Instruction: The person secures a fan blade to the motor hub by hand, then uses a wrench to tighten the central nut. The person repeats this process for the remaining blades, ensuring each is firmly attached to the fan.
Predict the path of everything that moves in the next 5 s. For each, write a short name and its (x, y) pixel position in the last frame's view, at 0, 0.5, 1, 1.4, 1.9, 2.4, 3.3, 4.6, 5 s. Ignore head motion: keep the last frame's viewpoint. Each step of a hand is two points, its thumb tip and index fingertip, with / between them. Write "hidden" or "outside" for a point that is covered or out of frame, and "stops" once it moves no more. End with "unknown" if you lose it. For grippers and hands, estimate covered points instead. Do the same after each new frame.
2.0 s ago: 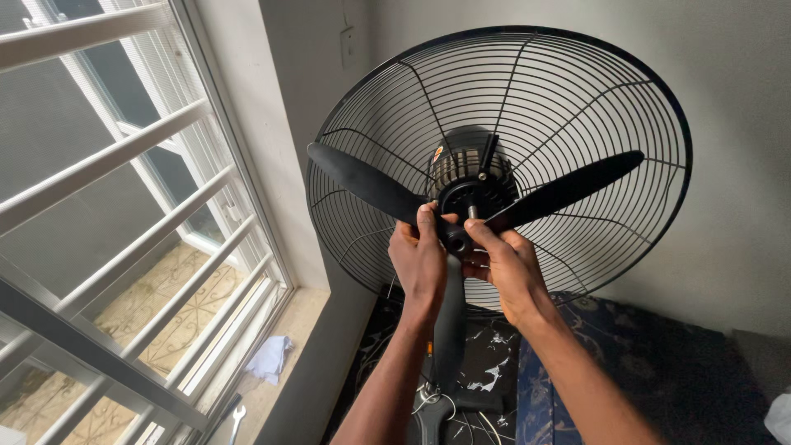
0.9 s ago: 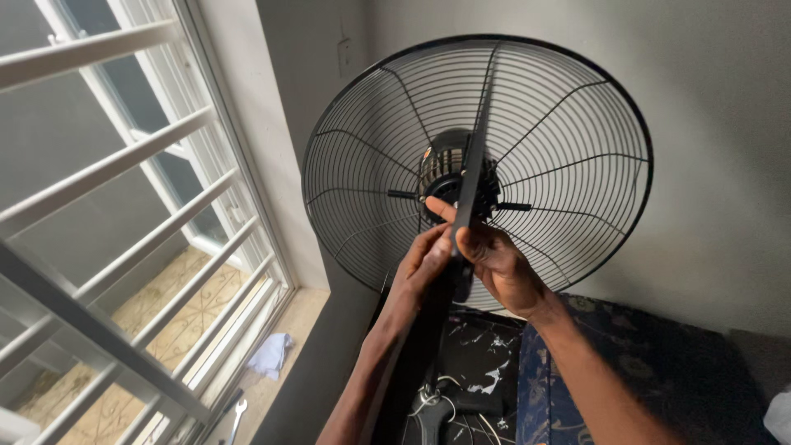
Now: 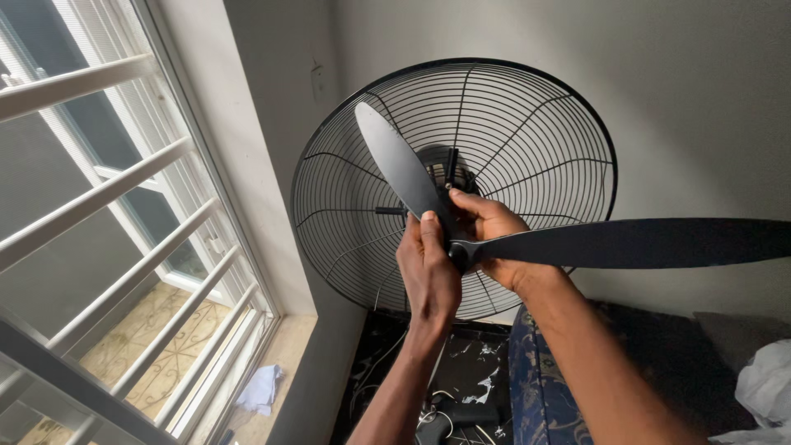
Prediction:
black three-blade fan propeller: (460, 252) (435, 233) (449, 222) (459, 247) (455, 235) (435, 231) (457, 256) (452, 269) (450, 263)
left hand: (423, 212)/(448, 210) (386, 206)/(411, 187) (469, 195)/(468, 200) (476, 259)/(477, 241) (473, 274)/(458, 321) (449, 243)/(448, 229) (468, 277)/(457, 247) (452, 285)/(449, 268) (453, 277)/(447, 266)
right hand: (455, 190)/(445, 211) (462, 280)/(458, 291) (518, 204)/(482, 214) (507, 216)/(484, 234) (534, 221)/(506, 231) (488, 256)/(466, 258) (468, 269)/(468, 249) (472, 222)/(454, 239) (463, 224)/(453, 238)

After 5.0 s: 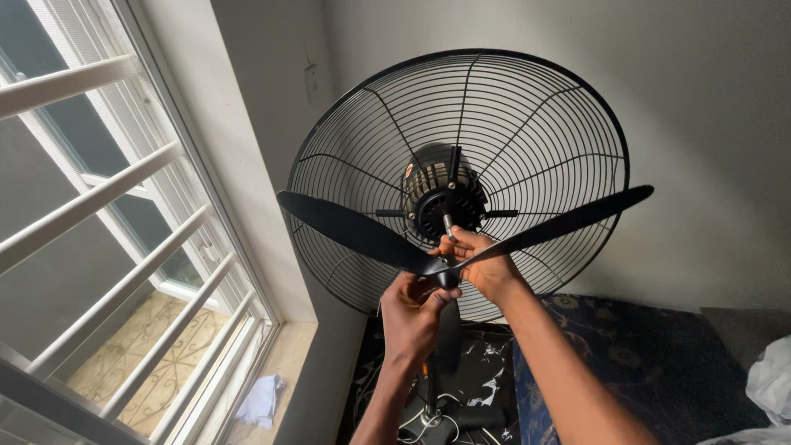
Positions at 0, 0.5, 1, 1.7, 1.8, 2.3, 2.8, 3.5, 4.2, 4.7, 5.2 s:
black three-blade fan propeller: (445, 272) (453, 272) (452, 272) (452, 274) (453, 274) (451, 269) (452, 260) (454, 253) stops
left hand: (449, 287)/(442, 274) (458, 289)/(446, 281) (459, 289)/(449, 280) (460, 290)/(448, 283) (459, 291)/(448, 288) (456, 284)/(443, 255) (457, 280)/(446, 254) (464, 273)/(448, 258) stops
right hand: (458, 227)/(448, 242) (457, 230)/(443, 240) (456, 231)/(442, 243) (456, 232)/(441, 243) (456, 232)/(442, 243) (483, 286)/(464, 257) (460, 273)/(463, 253) (468, 259)/(469, 246) stops

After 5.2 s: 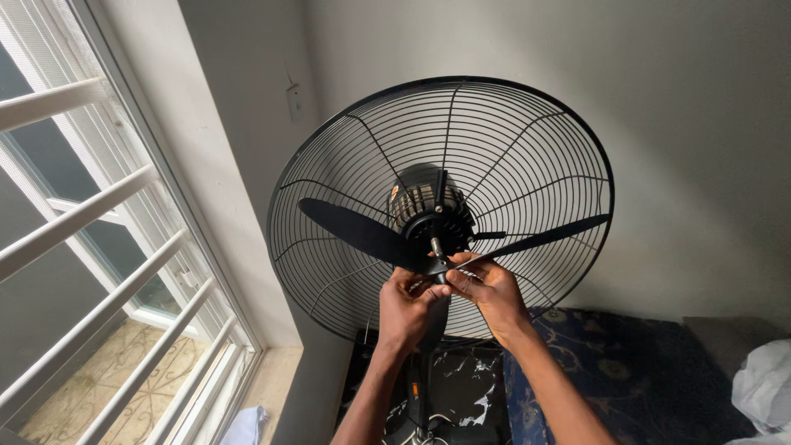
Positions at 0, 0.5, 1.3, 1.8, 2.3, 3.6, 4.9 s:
left hand: (449, 289)/(433, 280) (447, 287)/(436, 274) (447, 283)/(433, 274) (448, 283)/(430, 277) (448, 283)/(431, 277) (438, 268)/(434, 252) (426, 289)/(407, 267)
right hand: (453, 275)/(455, 262) (453, 275)/(453, 262) (453, 272)/(453, 259) (453, 271)/(454, 259) (454, 270)/(453, 259) (452, 264)/(452, 251) (518, 280)/(477, 284)

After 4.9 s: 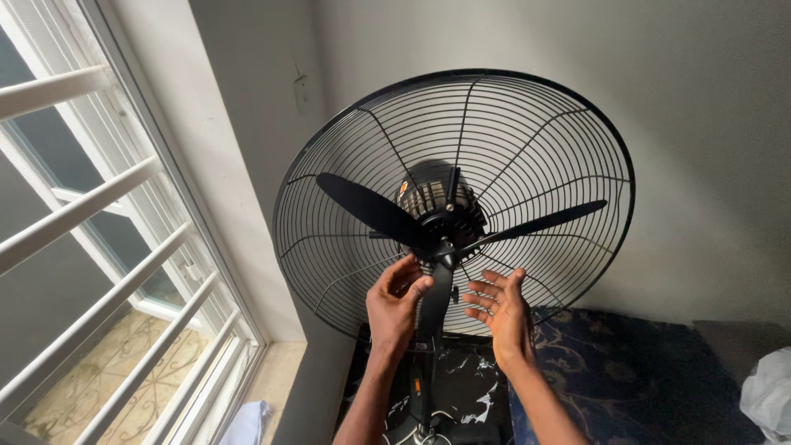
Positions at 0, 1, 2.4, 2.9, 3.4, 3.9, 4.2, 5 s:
small metal bolt: hidden hidden hidden outside outside (306, 401) (395, 344) (441, 296)
left hand: (430, 279)/(412, 257) (301, 375)/(306, 364) outside outside outside (299, 403)/(296, 392) (392, 347)/(389, 335) (436, 309)/(433, 294)
right hand: (523, 273)/(481, 277) (398, 323)/(373, 345) outside outside outside (310, 395)/(307, 382) (399, 345)/(397, 331) (441, 304)/(442, 286)

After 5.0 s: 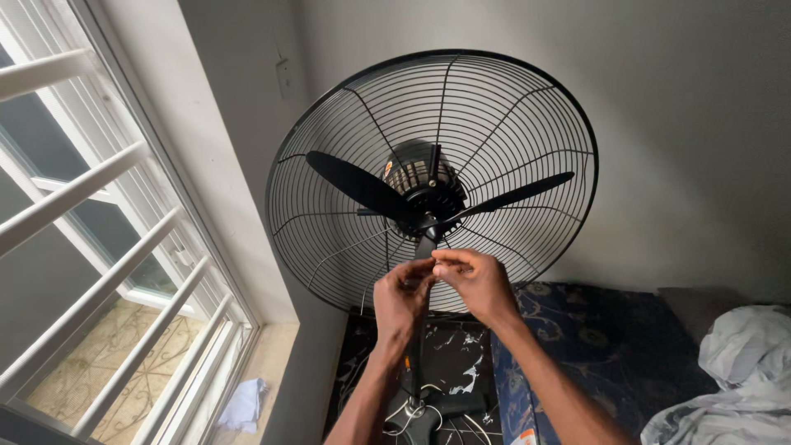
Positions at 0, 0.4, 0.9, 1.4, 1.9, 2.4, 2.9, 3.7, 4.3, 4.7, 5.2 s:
small metal bolt: (435, 262) (433, 209) (424, 211) (422, 213) (424, 214) (424, 215) hidden hidden hidden hidden hidden
left hand: (431, 274)/(426, 260) (440, 239)/(415, 223) (440, 234)/(429, 218) (441, 233)/(428, 219) (442, 232)/(428, 218) (442, 233)/(428, 220) (443, 233)/(430, 227) (443, 233)/(431, 229) (447, 233)/(427, 223) (417, 245)/(403, 235) (318, 313)/(313, 305)
right hand: (435, 270)/(435, 252) (437, 211)/(436, 201) (435, 211)/(428, 204) (432, 212)/(427, 205) (436, 215)/(429, 209) (434, 215)/(427, 212) (429, 216)/(425, 213) (417, 220)/(442, 218) (440, 177)/(458, 205) (396, 223)/(405, 243) (320, 293)/(317, 304)

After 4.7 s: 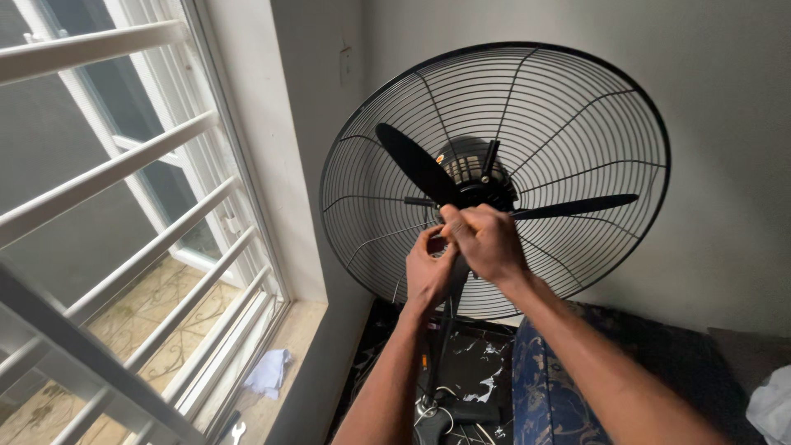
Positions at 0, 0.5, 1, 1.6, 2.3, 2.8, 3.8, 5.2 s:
black three-blade fan propeller: (467, 216) (467, 216) (467, 216) (467, 216) (467, 216) (467, 216) (467, 216) (463, 236)
silver open-ended wrench: (236, 435) (236, 435) (236, 435) (236, 435) outside outside (426, 293) (507, 242)
left hand: (460, 239)/(445, 228) (353, 292)/(348, 284) (271, 394)/(263, 389) outside outside outside (399, 271)/(406, 262) (460, 225)/(470, 224)
right hand: (446, 213)/(450, 234) (360, 272)/(355, 282) (304, 332)/(299, 351) (258, 400)/(256, 423) outside outside (422, 290)/(418, 295) (510, 239)/(507, 229)

